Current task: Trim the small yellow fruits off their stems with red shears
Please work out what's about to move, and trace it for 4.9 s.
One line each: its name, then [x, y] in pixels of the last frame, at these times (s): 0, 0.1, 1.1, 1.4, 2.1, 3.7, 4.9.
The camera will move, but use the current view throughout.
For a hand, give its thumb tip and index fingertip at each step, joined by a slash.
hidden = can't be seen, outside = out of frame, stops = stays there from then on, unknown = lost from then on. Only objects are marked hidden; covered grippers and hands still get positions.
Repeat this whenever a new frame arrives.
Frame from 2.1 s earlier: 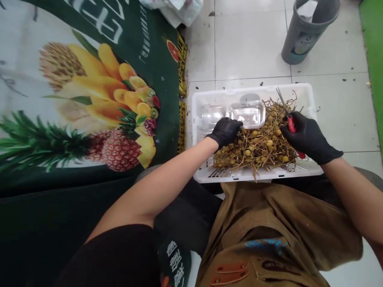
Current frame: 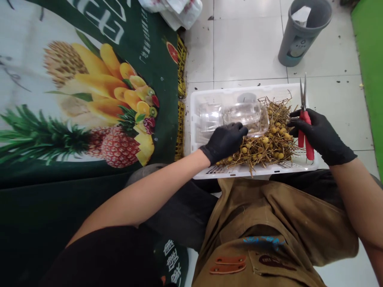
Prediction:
red-handled shears: [305, 118] [307, 117] [286, 137] [304, 122] [297, 142] [320, 128] [287, 145]
clear plastic container: [250, 121] [246, 134] [233, 154] [230, 154] stops
left hand: [236, 135]/[241, 134] [235, 143]/[240, 141] [225, 166]/[230, 165] [240, 164]/[236, 158] [251, 132]/[256, 127] [282, 131]/[285, 131] [268, 134]/[271, 131]
right hand: [286, 122]/[290, 118] [289, 122]/[292, 119] [269, 142]/[284, 140] [288, 125]/[302, 126] [295, 145]/[293, 137] [315, 133]/[312, 129] [291, 145]/[287, 141]

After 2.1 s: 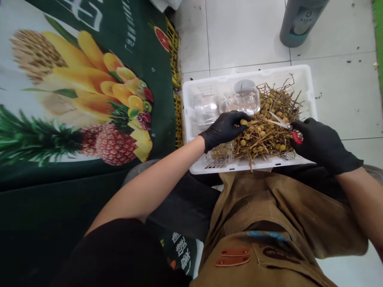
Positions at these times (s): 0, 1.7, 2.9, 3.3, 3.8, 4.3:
red-handled shears: [294, 134] [320, 118] [283, 138] [287, 139] [289, 135] [290, 129]
small sprig of yellow fruit: hidden hidden [260, 123] [246, 110] [220, 151] [223, 110]
left hand: [245, 126]/[251, 119] [279, 123]/[283, 122] [262, 126]/[266, 123] [246, 114]/[248, 115] [219, 147]/[223, 144] [224, 138]/[223, 133]
right hand: [293, 137]/[291, 129] [314, 124]/[311, 119] [288, 138]/[284, 134] [289, 141]/[289, 139] [286, 137]/[286, 135] [284, 136]/[287, 132]

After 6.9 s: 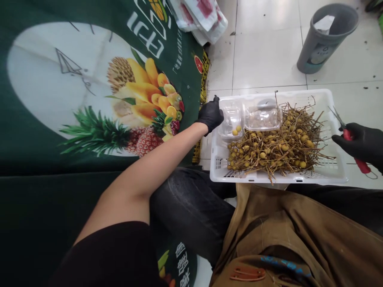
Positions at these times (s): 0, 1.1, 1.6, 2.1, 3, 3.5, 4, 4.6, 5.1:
red-handled shears: [347, 136] hidden [345, 157] [334, 159] [332, 158] [313, 176] [300, 173] [293, 171] [332, 168]
clear plastic container: [231, 120] [244, 116] stops
handful of small yellow fruits: hidden hidden [297, 138] [304, 144] [267, 144] [267, 154] [267, 155] [267, 158] [282, 148]
left hand: [221, 114]/[217, 100] [302, 137]/[307, 139] [294, 138]/[301, 137] [300, 143]/[309, 145] [273, 148]/[273, 149] [269, 157]/[265, 155] [269, 158]/[265, 157] [271, 160]/[264, 164] [298, 140]/[290, 150]

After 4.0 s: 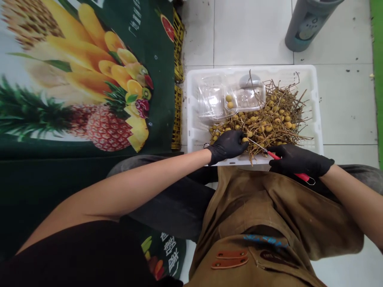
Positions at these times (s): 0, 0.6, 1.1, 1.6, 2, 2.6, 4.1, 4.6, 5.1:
red-handled shears: [274, 156] [268, 154] [303, 150] [310, 144] [306, 140] hidden [325, 126] [307, 145] [298, 144]
handful of small yellow fruits: [245, 140] [245, 143] [257, 130] [269, 120] [257, 118] [253, 137] [280, 115] [276, 119] [276, 126]
left hand: [246, 142]/[243, 141] [248, 145]/[241, 149] [272, 122]/[265, 133] [267, 118]/[267, 119] [251, 117]/[250, 119] [265, 116]/[259, 135] [280, 119]/[278, 113] [280, 125]/[273, 115] [280, 132]/[275, 121]
right hand: [271, 164]/[268, 161] [269, 158]/[266, 161] [295, 162]/[293, 157] [305, 146]/[299, 137] [305, 141]/[294, 127] unknown

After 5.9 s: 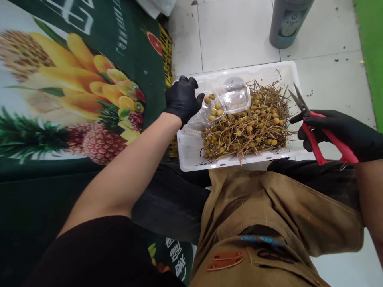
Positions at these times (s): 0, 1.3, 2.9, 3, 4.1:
red-handled shears: [311, 120] [324, 112] [302, 144] [302, 143] [283, 124]
clear plastic container: [207, 108] [235, 97] stops
right hand: [299, 117]/[298, 126] [304, 113]/[307, 117] [301, 152]/[296, 145] [302, 149]/[297, 143] [284, 127]/[283, 124]

